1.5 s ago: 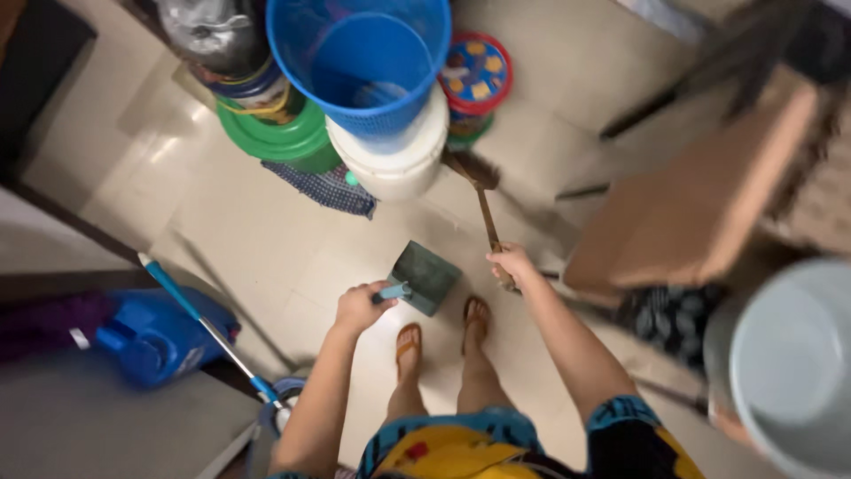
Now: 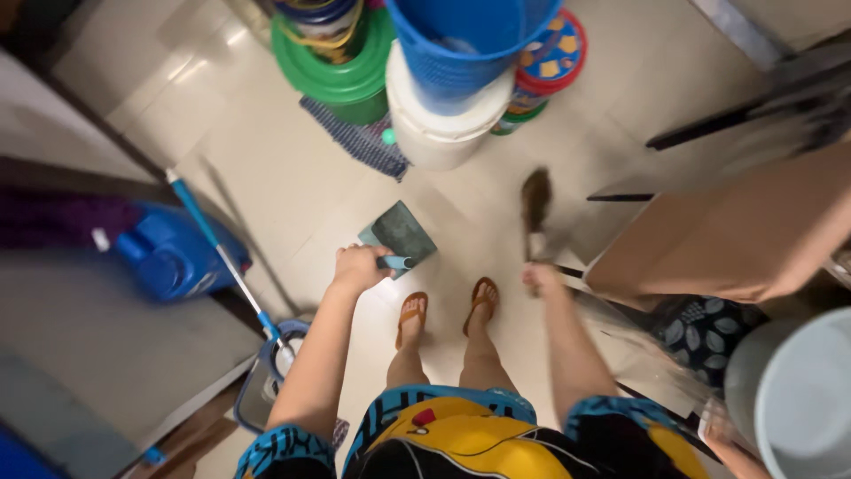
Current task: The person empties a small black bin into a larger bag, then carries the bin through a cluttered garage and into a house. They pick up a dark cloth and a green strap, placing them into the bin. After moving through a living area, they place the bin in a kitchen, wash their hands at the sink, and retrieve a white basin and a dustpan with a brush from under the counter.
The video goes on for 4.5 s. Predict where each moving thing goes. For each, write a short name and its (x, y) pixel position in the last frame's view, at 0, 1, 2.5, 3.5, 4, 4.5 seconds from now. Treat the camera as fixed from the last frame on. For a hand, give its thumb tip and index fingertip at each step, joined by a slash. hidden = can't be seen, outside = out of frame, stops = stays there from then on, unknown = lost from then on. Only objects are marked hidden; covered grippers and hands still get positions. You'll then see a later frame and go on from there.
dark green dustpan with light blue handle: (398, 242) (419, 256) (600, 393) (603, 386) (621, 404) (610, 408)
brown broom with wooden handle: (535, 222) (456, 293) (666, 448) (658, 433) (631, 390) (635, 402)
pale blue-white plastic basin: (811, 395) (811, 395) (811, 395) (811, 395) (832, 395) outside
left hand: (392, 276)/(390, 259) (422, 293)/(427, 279) (590, 388)/(608, 386) (607, 398)/(621, 379) (619, 402)/(636, 379) (610, 412)/(628, 363)
right hand: (522, 260)/(516, 266) (486, 332)/(482, 321) (652, 443)/(661, 445) (639, 428)/(646, 424) (763, 437)/(734, 421) outside

